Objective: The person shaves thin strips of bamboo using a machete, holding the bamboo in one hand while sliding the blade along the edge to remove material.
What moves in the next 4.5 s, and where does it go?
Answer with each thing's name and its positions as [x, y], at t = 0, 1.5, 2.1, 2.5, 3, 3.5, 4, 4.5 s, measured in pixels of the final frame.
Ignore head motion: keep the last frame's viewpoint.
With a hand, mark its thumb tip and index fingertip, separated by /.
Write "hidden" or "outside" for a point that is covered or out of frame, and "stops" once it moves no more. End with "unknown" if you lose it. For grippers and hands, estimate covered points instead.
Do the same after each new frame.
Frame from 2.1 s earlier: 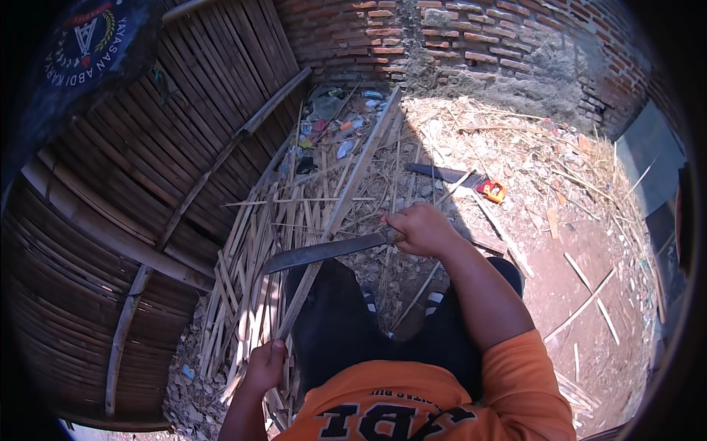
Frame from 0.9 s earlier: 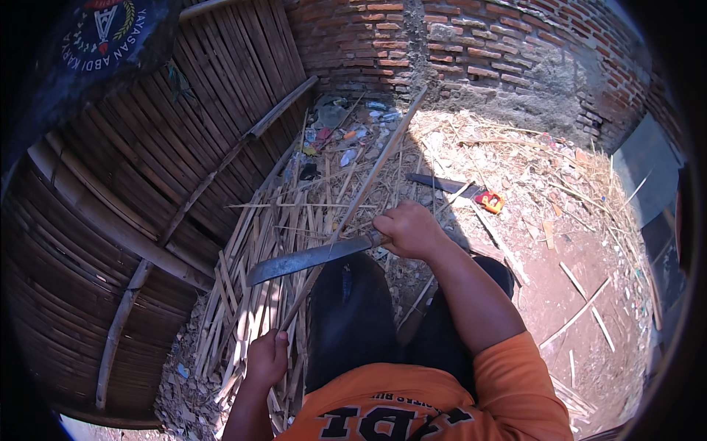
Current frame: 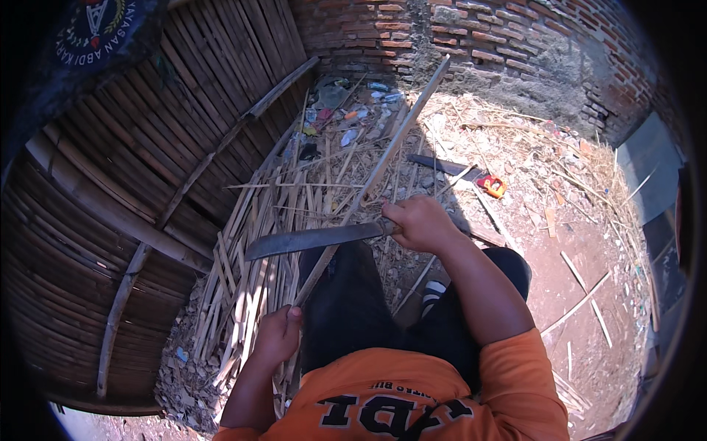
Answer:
machete with wooden handle: [327, 236] [324, 251] [338, 232] [347, 204] [370, 165] [358, 185] [335, 228] [336, 243]
long flat bamboo strip: [356, 202] [343, 206] [352, 210] [343, 215] [354, 216] stops
left hand: [296, 307]/[296, 320] [300, 313]/[307, 334] [301, 319]/[307, 339] [293, 317]/[300, 337] [291, 322]/[289, 335] [291, 325]/[290, 338] [288, 321]/[286, 333] [290, 321]/[287, 332]
right hand: [396, 227]/[394, 214] [386, 239]/[387, 232] [401, 225]/[400, 216] [412, 214]/[415, 204] [423, 203]/[427, 193] [414, 215]/[416, 203] [398, 238]/[400, 224] [402, 234]/[399, 220]

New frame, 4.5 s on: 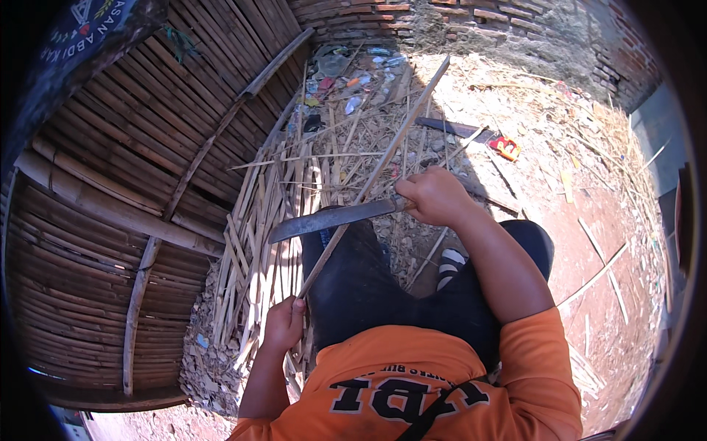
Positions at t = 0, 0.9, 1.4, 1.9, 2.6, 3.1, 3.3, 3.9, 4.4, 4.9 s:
machete with wooden handle: [344, 216] [347, 208] [351, 219] [363, 187] [361, 181] [343, 216] [373, 138] [346, 216] [364, 179] [371, 142]
long flat bamboo strip: [367, 187] [372, 186] [376, 186] [381, 199] [361, 185] [376, 183] [363, 176] [377, 183] [381, 180] [365, 176]
left hand: [301, 300]/[299, 312] [303, 303]/[302, 316] [304, 304]/[304, 316] [306, 306]/[308, 324] [297, 297]/[293, 302] [309, 295]/[307, 307] [305, 292]/[307, 307] [313, 296]/[315, 312] [311, 301]/[316, 322] [304, 302]/[310, 326]
right hand: [413, 203]/[409, 187] [418, 198]/[418, 184] [416, 198]/[416, 185] [429, 191]/[429, 177] [427, 194]/[431, 179] [417, 204]/[416, 187] [426, 180]/[428, 166] [419, 203]/[417, 187] [437, 185]/[439, 170] [434, 181]/[431, 161]

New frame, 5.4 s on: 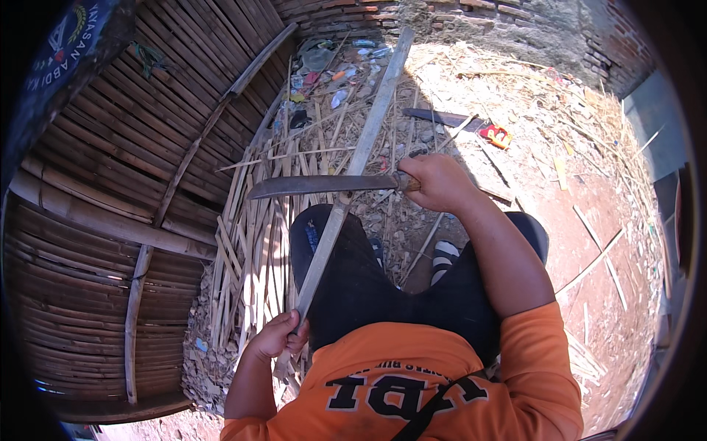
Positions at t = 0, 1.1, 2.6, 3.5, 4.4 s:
machete with wooden handle: [337, 183] [363, 141] [351, 190] [338, 223] [440, 92]
long flat bamboo strip: [353, 174] [361, 171] [347, 182] [357, 210] [334, 180]
left hand: [292, 309]/[300, 333] [297, 303]/[301, 324] [283, 283]/[274, 286] [300, 312]/[296, 322] [285, 288]/[296, 311]
right hand: [411, 191]/[409, 173] [430, 164]/[435, 151] [417, 197]/[411, 183] [402, 210]/[400, 200] [418, 139]/[420, 141]

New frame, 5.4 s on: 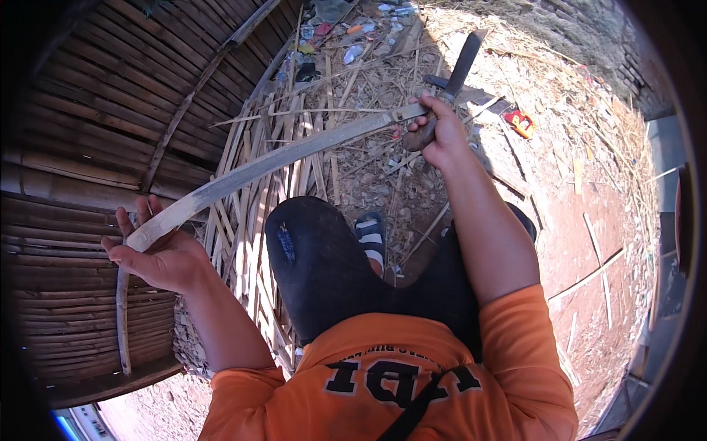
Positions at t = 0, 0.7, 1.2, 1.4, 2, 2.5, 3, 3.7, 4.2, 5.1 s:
machete with wooden handle: [455, 84] [404, 90] [354, 133] [352, 100] [342, 114] [351, 103] [354, 97] [336, 138] [335, 112] [347, 131]
long flat bamboo strip: [309, 146] [313, 132] [297, 115] [291, 119] [293, 116] [297, 115] [300, 117] [308, 116] [298, 119] [297, 119]
left hand: [112, 273]/[120, 213] [159, 59]/[187, 71] [176, 37]/[189, 47] [165, 48]/[176, 58] [171, 41]/[183, 50] [176, 36]/[187, 47] [175, 36]/[187, 44] [161, 32]/[192, 49] [166, 33]/[187, 50] [169, 34]/[184, 49]
right hand: [423, 95]/[415, 100] [412, 134]/[425, 136] [360, 173]/[376, 173] [356, 162]/[372, 157] [353, 177]/[366, 167] [356, 170]/[367, 159] [354, 164]/[367, 157] [359, 185]/[370, 174] [350, 177]/[362, 165] [358, 183]/[368, 173]

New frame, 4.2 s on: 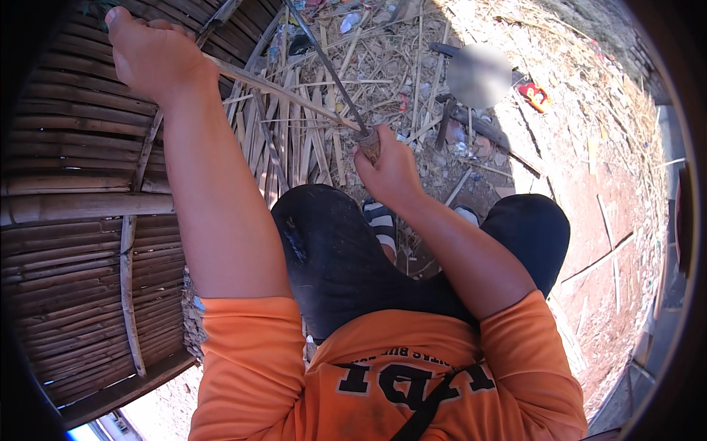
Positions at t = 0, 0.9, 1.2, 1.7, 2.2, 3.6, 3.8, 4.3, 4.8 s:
machete with wooden handle: [338, 85] [352, 106] [339, 130] [345, 87] [348, 82] [358, 123] [351, 91] [358, 84] [363, 109]
left hand: [117, 20]/[146, 33] [123, 20]/[143, 33] [144, 1]/[155, 14] [120, 21]/[148, 30] [115, 29]/[146, 36] [115, 24]/[146, 35] [114, 30]/[140, 45] [86, 59]/[128, 78] [111, 33]/[131, 70]
right hand: [359, 160]/[371, 145] [368, 164]/[378, 152] [367, 174]/[379, 161] [362, 163]/[374, 152] [359, 158]/[372, 147] [373, 174]/[386, 159] [363, 165]/[376, 146] [367, 147]/[379, 136] [379, 163]/[390, 153]

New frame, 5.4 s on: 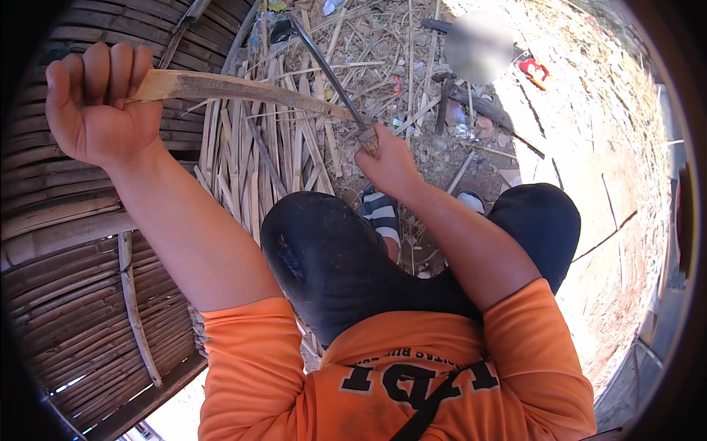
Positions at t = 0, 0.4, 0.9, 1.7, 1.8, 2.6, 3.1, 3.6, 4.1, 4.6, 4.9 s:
machete with wooden handle: [338, 88] [349, 100] [323, 98] [344, 124] [333, 111] [325, 113] [315, 110] [318, 90] [315, 79] [303, 78] [349, 114]
left hand: [55, 73]/[80, 108] [50, 80]/[81, 109] [55, 78]/[80, 99] [47, 96]/[79, 124] [47, 106]/[78, 131] [54, 57]/[81, 99] [52, 65]/[77, 103] [53, 64]/[74, 101] [39, 106]/[72, 128] unknown
right hand: [362, 159]/[371, 142] [367, 161]/[379, 144] [344, 160]/[357, 142] [365, 167]/[372, 150] [363, 160]/[369, 141] [357, 161]/[364, 144] [354, 163]/[363, 146] [348, 155]/[358, 137] [348, 138]/[349, 120] [340, 146]/[344, 122] [369, 158]/[376, 143]

